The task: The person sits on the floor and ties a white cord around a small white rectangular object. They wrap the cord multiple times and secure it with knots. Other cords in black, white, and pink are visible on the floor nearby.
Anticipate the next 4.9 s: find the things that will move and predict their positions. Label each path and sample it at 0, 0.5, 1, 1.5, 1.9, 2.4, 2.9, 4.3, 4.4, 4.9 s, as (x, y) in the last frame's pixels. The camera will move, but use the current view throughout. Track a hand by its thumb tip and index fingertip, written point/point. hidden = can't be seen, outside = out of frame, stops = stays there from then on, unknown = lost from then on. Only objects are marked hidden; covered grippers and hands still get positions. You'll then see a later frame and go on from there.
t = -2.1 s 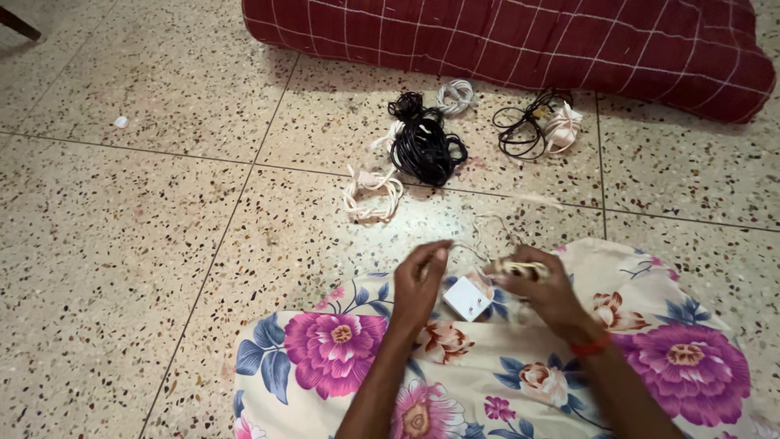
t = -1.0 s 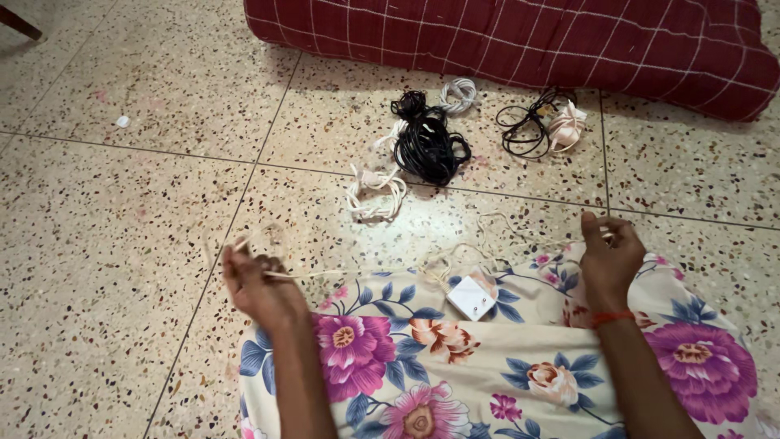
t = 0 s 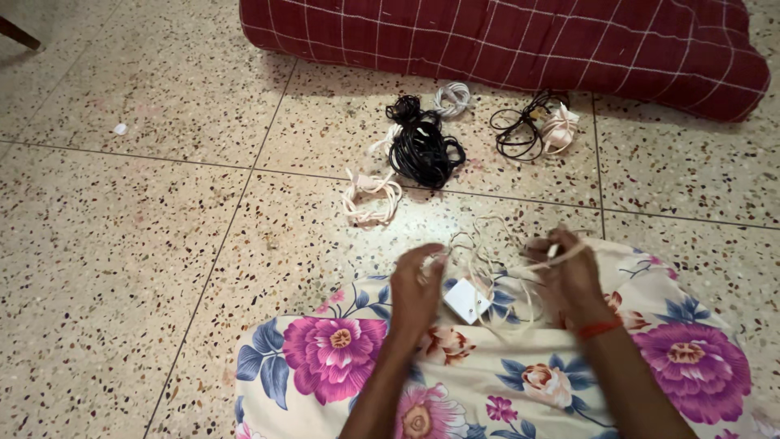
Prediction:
white charger cord: (481, 266) (475, 264) (466, 268) (463, 274) (459, 266) (465, 262) (466, 262) (459, 266) (461, 266) (452, 273)
left hand: (444, 271)/(441, 252) (432, 278)/(443, 268) (440, 277)/(449, 265) (461, 288)/(467, 269) (458, 275)/(454, 263) (441, 260)/(441, 253) (429, 256)/(433, 257) (436, 257)/(439, 260) stops
right hand: (562, 227)/(546, 241) (509, 248)/(507, 242) (481, 267)/(473, 260) (474, 270)/(478, 255) (470, 276)/(476, 248) (489, 266)/(490, 237) (521, 246)/(511, 246) (487, 268)/(480, 276) (475, 281)/(475, 273) (458, 299)/(454, 289)

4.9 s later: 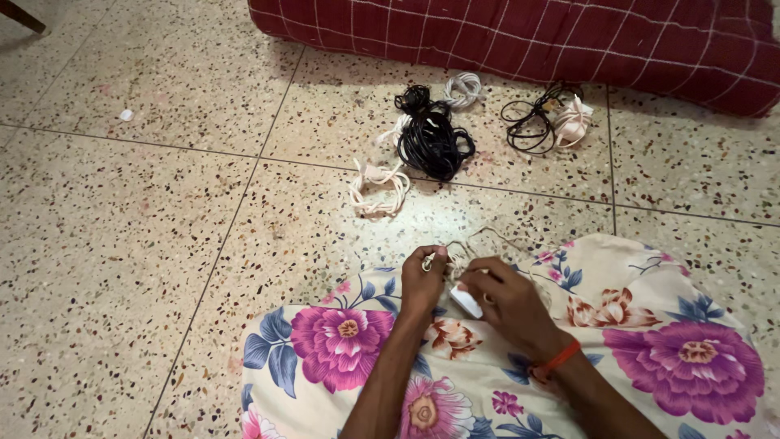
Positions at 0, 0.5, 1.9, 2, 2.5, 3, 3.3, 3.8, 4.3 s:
white charger cord: (458, 266) (467, 258) (484, 268) (484, 267) (462, 268) (461, 272) (479, 269) (474, 263) (458, 265)
right hand: (464, 292)/(461, 282) (487, 287)/(488, 275) (511, 281)/(517, 286) (521, 272)/(526, 279) (462, 286)/(471, 272) (462, 289)/(473, 284) (510, 262)/(521, 277) (504, 275)/(507, 235) (473, 283)/(469, 266)

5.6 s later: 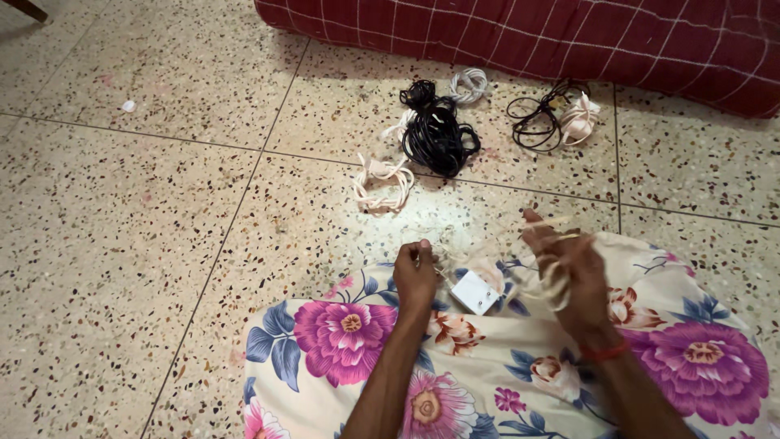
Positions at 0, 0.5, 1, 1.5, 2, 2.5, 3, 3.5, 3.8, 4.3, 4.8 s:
white charger cord: (502, 263) (477, 263) (478, 265) (454, 262) (476, 262) (457, 266) (500, 258) (465, 256) (459, 259) (471, 260) (460, 258)
left hand: (425, 242)/(427, 249) (434, 240)/(435, 244) (431, 238)/(433, 245) (432, 239)/(431, 246) (428, 241)/(432, 248) (437, 242)/(437, 249) (425, 241)/(429, 248) (430, 239)/(431, 245) (438, 241)/(438, 246) (443, 240)/(443, 246) (448, 243)/(445, 248)
right hand: (562, 246)/(551, 261) (514, 243)/(531, 247) (532, 252)/(531, 221) (468, 281)/(470, 279) (522, 252)/(522, 237) (470, 288)/(477, 283) (599, 235)/(589, 240) (497, 255)/(504, 237) (465, 267)/(473, 255) (525, 239)/(539, 232) (476, 266)/(474, 253)

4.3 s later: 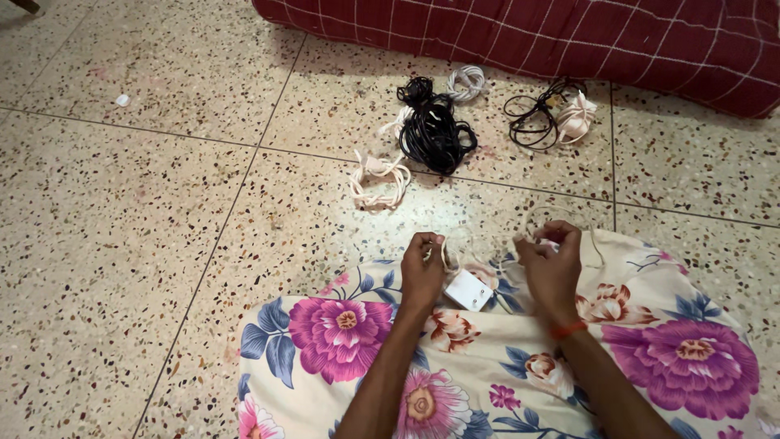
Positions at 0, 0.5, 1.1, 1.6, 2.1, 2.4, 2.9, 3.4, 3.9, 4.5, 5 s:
white charger cord: (469, 259) (458, 256) (461, 251) (489, 258) (450, 254) (485, 251) (448, 254) (478, 258) (456, 259) (479, 252) (447, 255)
left hand: (442, 238)/(442, 244) (446, 241)/(444, 246) (438, 239)/(437, 246) (424, 239)/(423, 244) (437, 241)/(436, 246) (428, 238)/(428, 246) (430, 239)/(430, 246) (426, 237)/(426, 246) (437, 239)/(435, 246) stops
right hand: (524, 237)/(537, 231) (475, 264)/(473, 251) (492, 253)/(489, 247) (643, 216)/(659, 204) (469, 269)/(469, 257) (620, 227)/(621, 241) (472, 275)/(473, 241) (629, 211)/(643, 207) (486, 265)/(490, 236) (573, 225)/(562, 229) (466, 281)/(458, 254)

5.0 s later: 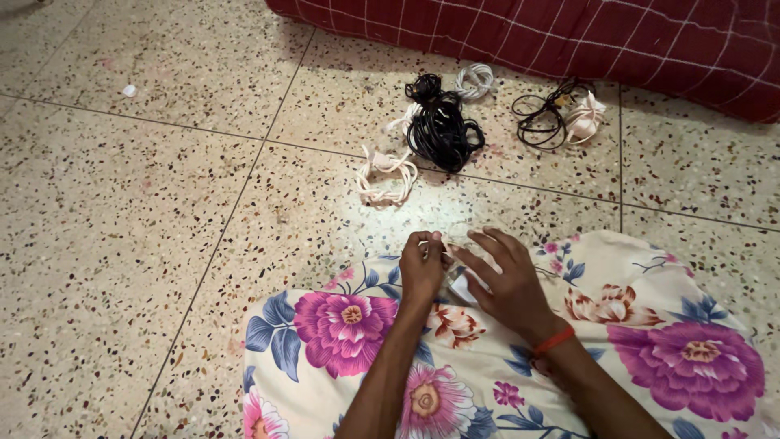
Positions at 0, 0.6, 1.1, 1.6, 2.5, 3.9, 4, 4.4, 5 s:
white charger cord: (451, 251) (475, 252) (476, 252) (485, 254) (484, 249) (475, 254) (475, 253) (458, 246) (463, 244)
left hand: (438, 233)/(438, 241) (450, 236)/(447, 244) (449, 236)/(447, 243) (449, 236)/(447, 242) (446, 235)/(441, 238) (455, 239)/(451, 242) (454, 237)/(450, 241) (465, 241)/(452, 246) (432, 231)/(425, 237)
right hand: (469, 277)/(462, 250) (509, 239)/(499, 233) (505, 258)/(496, 243) (526, 252)/(526, 221) (684, 215)/(683, 232) (551, 235)/(580, 213) (534, 240)/(561, 212) (483, 268)/(481, 239) (571, 244)/(568, 240)

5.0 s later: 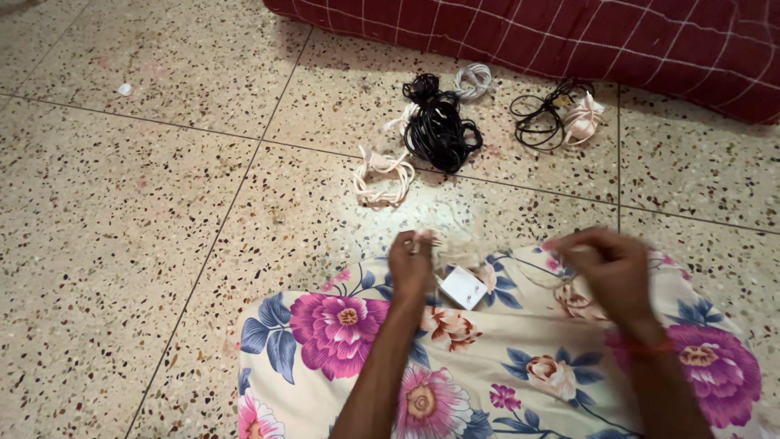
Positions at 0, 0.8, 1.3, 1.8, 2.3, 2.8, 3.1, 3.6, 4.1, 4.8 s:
white charger cord: (461, 246) (458, 250) (450, 247) (446, 250) (447, 251) (458, 261) (452, 253) (450, 251) (444, 250) (448, 245)
left hand: (430, 233)/(422, 239) (451, 248)/(445, 253) (428, 237)/(417, 239) (413, 241)/(417, 233) (420, 238)/(434, 239) (465, 264)/(459, 255) (454, 259)/(447, 248) (450, 256)/(446, 246) (451, 252)/(442, 242) (453, 252)/(449, 239)
right hand: (569, 247)/(565, 242) (464, 276)/(474, 262) (478, 267)/(480, 261) (495, 267)/(498, 260) (493, 271)/(487, 263) (490, 249)/(491, 227) (573, 214)/(557, 216) (501, 281)/(504, 258) (638, 222)/(635, 223) (496, 245)/(493, 237)

